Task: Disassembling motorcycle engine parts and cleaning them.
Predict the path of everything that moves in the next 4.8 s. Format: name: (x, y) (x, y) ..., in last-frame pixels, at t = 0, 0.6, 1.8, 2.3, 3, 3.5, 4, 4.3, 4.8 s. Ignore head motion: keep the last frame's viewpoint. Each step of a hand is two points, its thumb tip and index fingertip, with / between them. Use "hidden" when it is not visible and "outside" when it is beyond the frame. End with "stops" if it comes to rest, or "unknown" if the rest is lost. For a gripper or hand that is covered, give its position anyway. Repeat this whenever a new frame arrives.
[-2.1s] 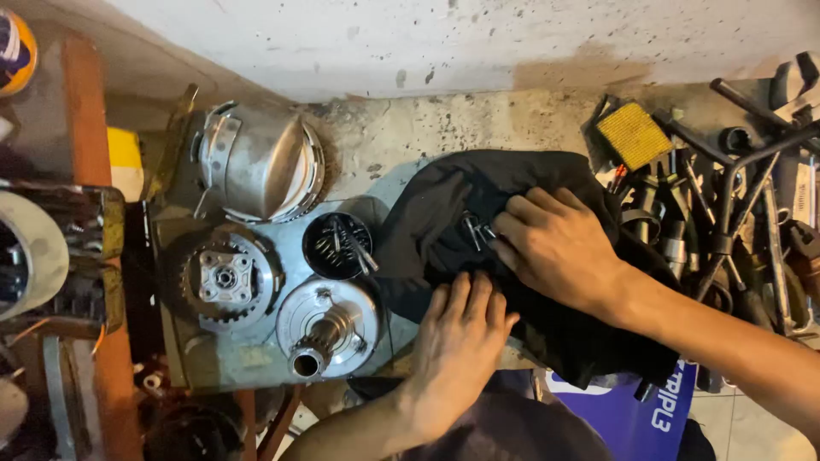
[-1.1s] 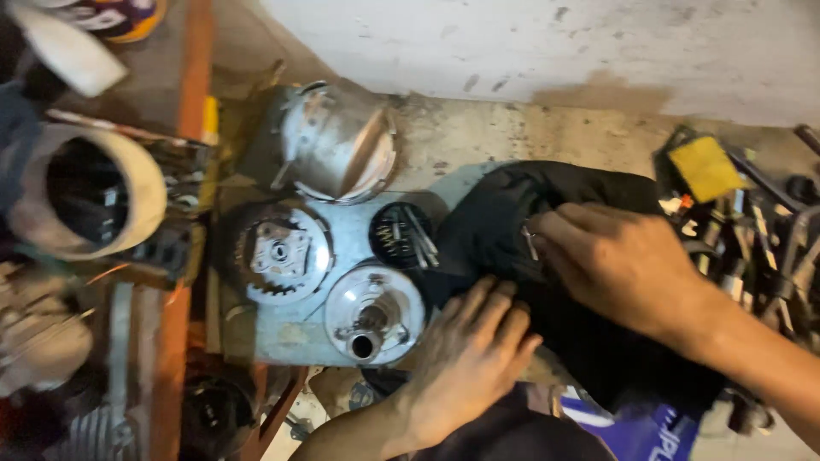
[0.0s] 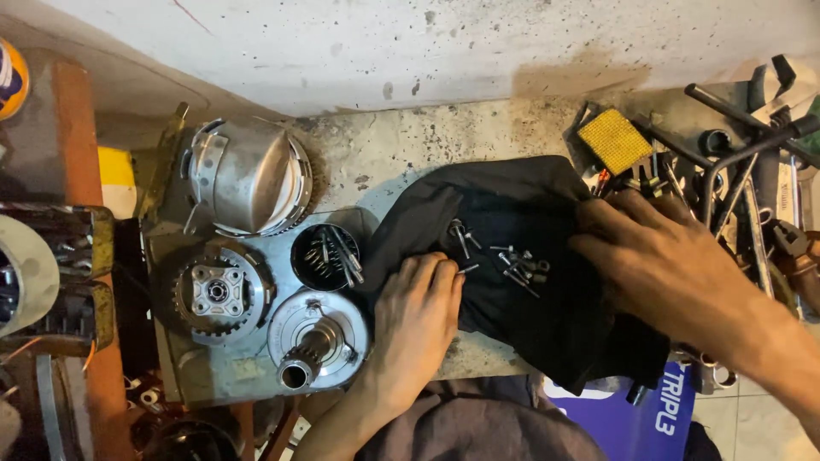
bunch of steel bolts: (510, 262) (489, 237) (438, 284) (436, 274) (446, 280) (433, 270) (432, 275) (433, 271) (445, 271)
left hand: (459, 282)/(452, 270) (467, 279)/(455, 253) (415, 257)/(441, 253) (399, 246)/(437, 238) (422, 254)/(449, 242) (399, 249)/(438, 225) (393, 248)/(435, 228) (395, 249)/(437, 220) (422, 256)/(449, 227)
right hand: (609, 287)/(572, 240) (555, 278)/(523, 241) (535, 273)/(516, 241) (506, 251)/(499, 235) (524, 249)/(501, 227) (525, 261)/(505, 239) (517, 285)/(487, 260) (495, 279)/(487, 256) (534, 259)/(529, 221)

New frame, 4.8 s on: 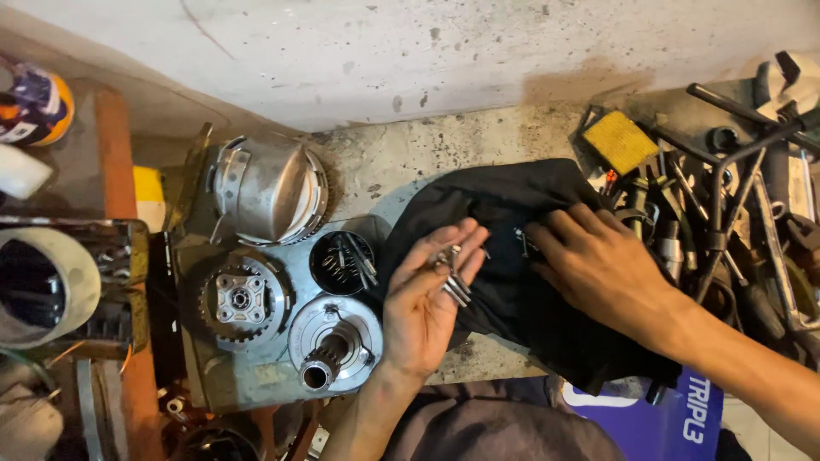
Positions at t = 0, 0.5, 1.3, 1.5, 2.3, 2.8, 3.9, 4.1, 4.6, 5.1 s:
bunch of steel bolts: (452, 275) (447, 273) (458, 273) (460, 279) (429, 274) (428, 259) (360, 367) (301, 355) (324, 309) (343, 270)
left hand: (431, 261)/(457, 233) (415, 251)/(447, 232) (422, 252)/(463, 230) (429, 250)/(470, 235) (396, 273)/(427, 232) (390, 261)/(417, 215) (374, 336)/(377, 390) (313, 312)/(301, 350) (363, 276)/(339, 264) (273, 268)/(275, 248)
right hand: (539, 268)/(534, 231) (519, 255)/(520, 227) (498, 277)/(489, 258) (507, 270)/(485, 241) (495, 261)/(482, 222) (496, 254)/(471, 222) (490, 258)/(472, 247) (479, 275)/(461, 265) (471, 310)/(447, 299) (473, 310)/(448, 298)

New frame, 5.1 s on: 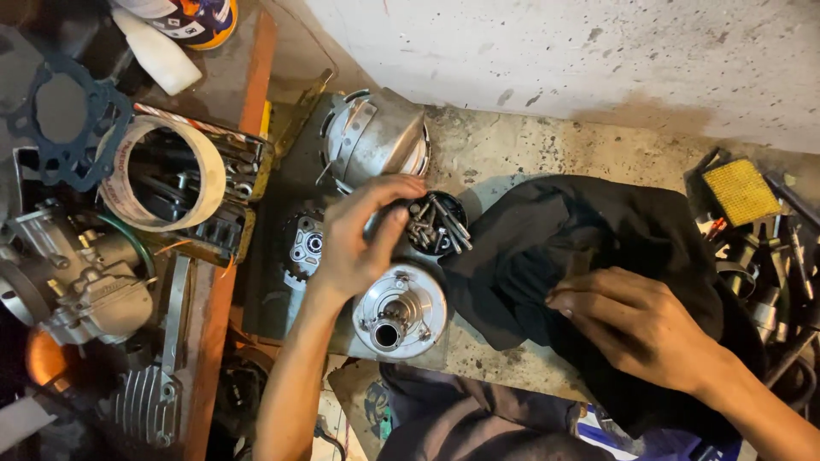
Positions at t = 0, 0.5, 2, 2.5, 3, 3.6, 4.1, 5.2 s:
black cloth rag: (592, 275) (592, 275) (606, 331) (619, 300) (623, 277) (623, 277) (581, 276) (700, 251)
left hand: (408, 210)/(413, 192) (447, 266)/(452, 186) unknown
right hand: (575, 322)/(555, 302) (570, 321)/(550, 299) outside/(680, 460) (735, 369)/(772, 364) (501, 414)/(486, 387) (523, 460)/(495, 424) (581, 302)/(570, 243) outside

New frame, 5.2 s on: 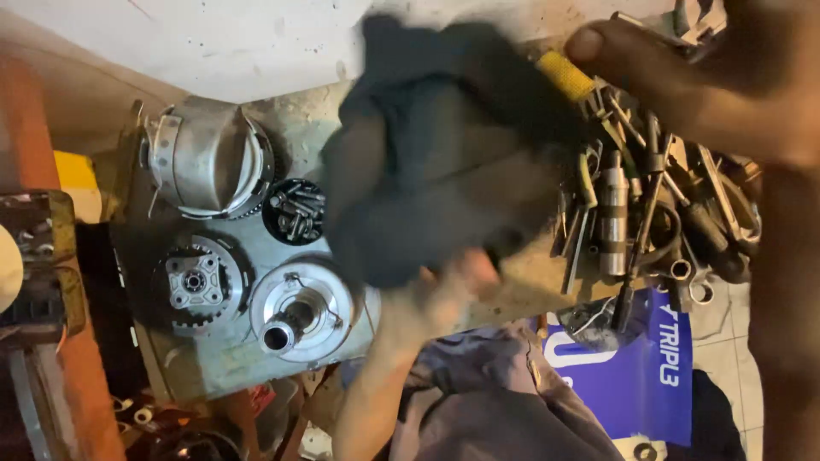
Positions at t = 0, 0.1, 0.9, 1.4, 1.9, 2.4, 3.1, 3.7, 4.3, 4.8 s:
black cloth rag: (442, 147) (440, 151) (425, 157) (403, 234) stops
bunch of steel bolts: (296, 210) (296, 210) (296, 210) (296, 210) (262, 182) (237, 193) (400, 449) hidden hidden hidden
small black cup: (295, 213) (295, 213) (295, 213) (351, 251) (258, 211) (221, 219) outside hidden hidden hidden
left hand: (462, 235)/(423, 204) (452, 203)/(446, 199) outside (174, 458)/(176, 446) (155, 434)/(35, 342) (87, 449)/outside outside (229, 425)/(207, 444) (223, 413)/(195, 445) outside
right hand: (588, 93)/(581, 64) (545, 159)/(519, 40) (451, 220)/(445, 173) (312, 341)/(244, 278) (162, 386)/outside (76, 412)/outside outside (328, 385)/(261, 387) (349, 362)/(291, 366) (419, 247)/(370, 230)

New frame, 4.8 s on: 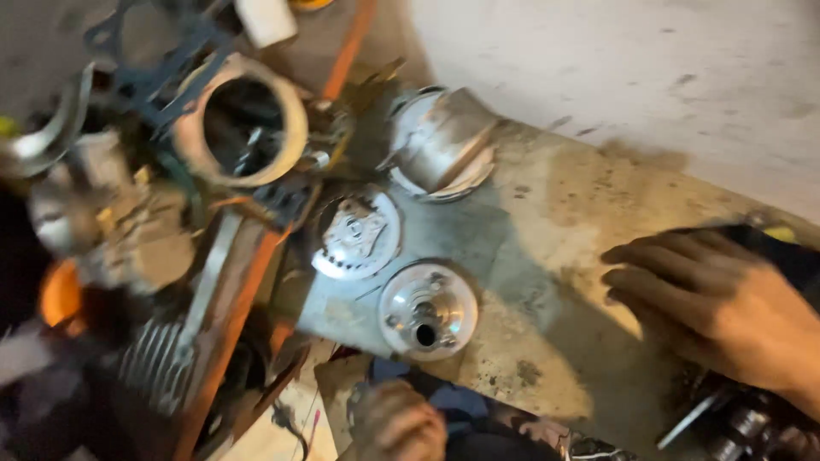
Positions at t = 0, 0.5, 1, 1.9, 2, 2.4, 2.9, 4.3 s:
black cloth rag: (743, 262) outside outside (680, 253) (662, 256) (608, 312) (604, 223) (766, 379)
left hand: (412, 400)/(411, 399) (648, 344)/(658, 312) (756, 329)/(728, 243) (672, 318)/(689, 245) (657, 312)/(667, 246) (623, 341)/(604, 293) (626, 311)/(646, 271) outside
right hand: (646, 310)/(618, 269) outside outside outside outside (655, 395)/(664, 313) (670, 356)/(680, 333) (702, 317)/(690, 288)

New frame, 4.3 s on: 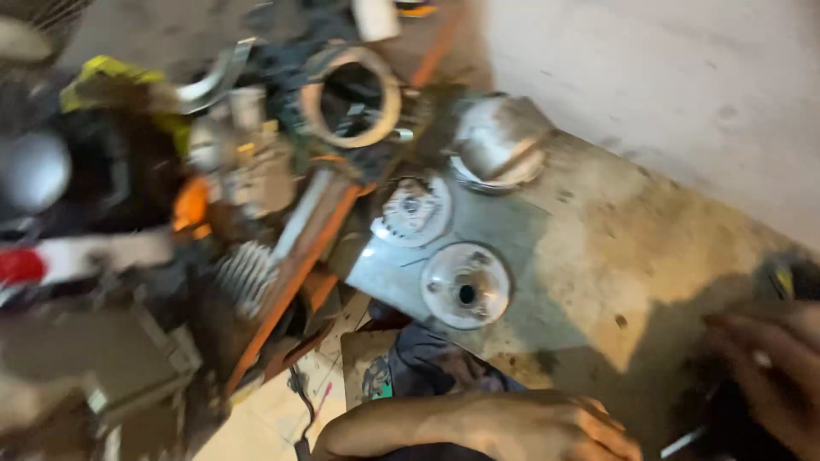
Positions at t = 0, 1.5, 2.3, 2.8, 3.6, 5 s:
left hand: outside (241, 311)/(246, 295) (217, 308)/(215, 312) (265, 236)/(259, 232) (263, 274)/(255, 267) (354, 311)/(357, 295)
right hand: (701, 323)/(695, 296) (358, 262)/(332, 247) (345, 268)/(329, 251) (361, 266)/(340, 250) (422, 279)/(395, 253) (506, 363)/(486, 309)

